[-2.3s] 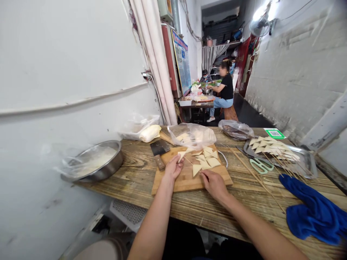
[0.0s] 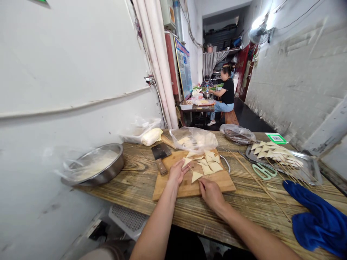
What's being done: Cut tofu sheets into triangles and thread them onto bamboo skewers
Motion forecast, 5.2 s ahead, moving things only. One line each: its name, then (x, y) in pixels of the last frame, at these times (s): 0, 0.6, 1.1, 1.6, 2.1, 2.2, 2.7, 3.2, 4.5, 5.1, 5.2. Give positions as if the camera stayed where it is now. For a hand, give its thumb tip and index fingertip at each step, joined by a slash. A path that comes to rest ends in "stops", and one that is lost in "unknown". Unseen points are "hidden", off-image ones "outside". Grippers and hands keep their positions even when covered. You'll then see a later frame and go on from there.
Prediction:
bamboo skewer: (200, 181) (198, 179) (199, 178) (205, 173) (222, 165) (222, 165) (214, 169) (202, 180) stops
tofu triangle: (196, 176) (194, 174) (195, 173) (202, 167) (219, 158) (220, 157) (210, 162) (197, 175) stops
tofu triangle: (187, 161) (187, 162) (190, 162) (198, 161) (217, 150) (217, 150) (206, 155) (192, 169) stops
tofu triangle: (207, 170) (207, 170) (207, 170) (206, 169) (206, 167) (206, 166) (193, 157) (182, 160) (183, 161) stops
left hand: (185, 160)/(186, 159) (185, 160)/(186, 160) (188, 161)/(189, 160) (191, 158)/(194, 159) (210, 170)/(206, 170) (212, 172)/(206, 169) (196, 160)/(197, 160) (181, 157)/(183, 159) (182, 157)/(181, 160) stops
right hand: (202, 183)/(198, 185) (200, 183)/(196, 182) (201, 182)/(197, 181) (207, 175)/(204, 173) (222, 165)/(220, 163) (222, 164)/(219, 163) (215, 170)/(211, 167) (204, 182)/(199, 180) stops

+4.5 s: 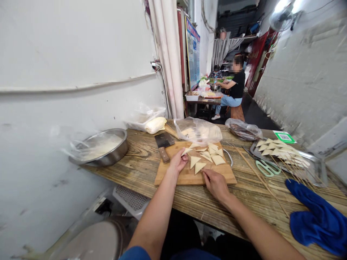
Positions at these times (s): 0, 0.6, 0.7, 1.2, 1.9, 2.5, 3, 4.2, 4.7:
bamboo skewer: (203, 172) (203, 172) (203, 171) (203, 171) (202, 171) (202, 169) (202, 169) (278, 151) (285, 156)
tofu triangle: (199, 167) (199, 167) (199, 167) (199, 166) (199, 166) (199, 164) (198, 164) (273, 143) (279, 151)
tofu triangle: (194, 160) (194, 161) (194, 161) (194, 160) (194, 160) (195, 159) (195, 158) (271, 136) (275, 145)
tofu triangle: (187, 151) (188, 151) (188, 151) (190, 151) (191, 152) (192, 151) (192, 151) (271, 129) (273, 141)
left hand: (186, 148)/(184, 150) (187, 148)/(185, 151) (188, 149)/(186, 151) (187, 149)/(190, 149) (189, 151)/(191, 150) (191, 151)/(193, 150) (189, 149)/(191, 147) unknown
right hand: (205, 174)/(201, 171) (205, 174)/(201, 172) (205, 174)/(200, 172) (205, 173)/(200, 172) (204, 173)/(200, 173) (204, 171)/(201, 172) (204, 171)/(201, 171) (277, 149)/(275, 152) (292, 154)/(294, 159)

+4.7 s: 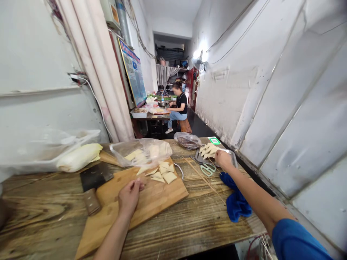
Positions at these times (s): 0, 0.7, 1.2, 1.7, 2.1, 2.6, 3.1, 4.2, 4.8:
bamboo skewer: hidden (200, 167) (197, 168) (188, 181) (186, 185) (183, 187) (186, 184) (166, 209) (164, 214)
tofu triangle: hidden hidden (169, 172) (156, 176) (143, 178) (136, 176) (136, 175) (139, 179) (140, 178)
left hand: (141, 179)/(142, 182) (169, 182)/(171, 177) (172, 177)/(172, 175) (153, 178)/(157, 173) (143, 181)/(144, 175) (141, 178)/(137, 172) (139, 178)/(138, 173) (138, 177)/(141, 175) (138, 176)/(140, 176)
right hand: (218, 153)/(219, 156) (207, 174)/(205, 176) (196, 168)/(192, 166) (182, 176)/(180, 172) (180, 180)/(178, 178) (176, 184)/(175, 182) (181, 176)/(180, 175) (151, 192)/(147, 190) (149, 193)/(144, 194)

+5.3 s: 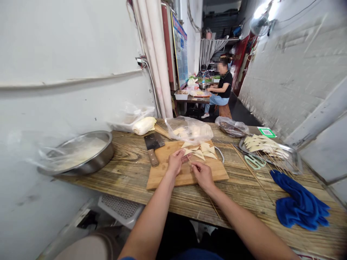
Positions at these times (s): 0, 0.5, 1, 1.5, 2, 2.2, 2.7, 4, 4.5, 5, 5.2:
bamboo skewer: (204, 187) (203, 186) (203, 186) (201, 187) (199, 185) (199, 185) (200, 180) (208, 170) (206, 171) stops
tofu triangle: (187, 152) (188, 152) (190, 154) (188, 153) (188, 153) (188, 153) (190, 155) (203, 154) (196, 159) (194, 165) (195, 165)
tofu triangle: hidden hidden hidden (187, 144) (187, 144) (187, 144) (187, 144) hidden (181, 149) stops
right hand: (193, 166)/(189, 165) (193, 165)/(190, 166) (194, 164)/(191, 166) (192, 168)/(189, 167) (193, 168)/(189, 167) (193, 168)/(189, 167) (194, 165)/(190, 164) (205, 160)/(201, 162) (199, 164)/(196, 168) (198, 168)/(196, 175) (198, 168)/(196, 174)

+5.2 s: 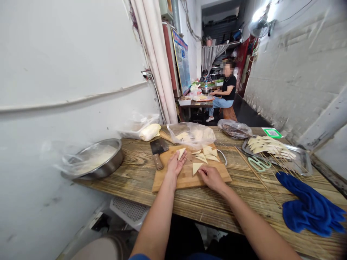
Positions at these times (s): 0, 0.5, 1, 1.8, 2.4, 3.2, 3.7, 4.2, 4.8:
bamboo skewer: (205, 174) (205, 174) (203, 174) (202, 173) (200, 173) (200, 173) (200, 172) (199, 172) (206, 165)
tofu triangle: (196, 168) (197, 168) (196, 168) (195, 167) (194, 167) (194, 166) (194, 166) (194, 166) (201, 157)
tofu triangle: (181, 152) (182, 153) (182, 153) (184, 154) (184, 154) (185, 155) (186, 155) (187, 156) (198, 151)
left hand: (179, 152)/(181, 151) (179, 152)/(180, 151) (181, 152)/(181, 152) (183, 153)/(183, 153) (182, 153)/(184, 151) (183, 153)/(184, 152) (184, 153)/(186, 153) (185, 154)/(186, 154) (190, 153)/(192, 152)
right hand: (200, 171)/(198, 176) (200, 171)/(198, 176) (200, 171)/(197, 176) (198, 171)/(195, 175) (197, 170)/(195, 175) (197, 170)/(196, 177) (197, 170)/(195, 176) (197, 170)/(195, 176) (205, 162)/(201, 164)

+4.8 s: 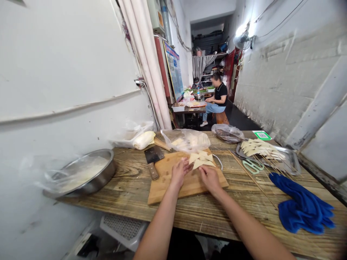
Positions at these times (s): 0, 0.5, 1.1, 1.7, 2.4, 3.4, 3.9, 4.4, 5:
bamboo skewer: (203, 170) (217, 167) (199, 176) (199, 178) (199, 178) (198, 179) (198, 178) stops
tofu triangle: (197, 163) (213, 155) (193, 171) (193, 173) (193, 173) (192, 173) (193, 173) stops
tofu triangle: (194, 157) (212, 148) (187, 166) (187, 167) (188, 168) (187, 168) stops
right hand: (201, 168)/(198, 170) (214, 159)/(210, 163) (197, 175)/(196, 181) (197, 176)/(194, 181) (197, 176)/(194, 182) (196, 177)/(194, 182) (197, 177)/(195, 182) (196, 177)/(193, 179) (195, 175)/(193, 177)

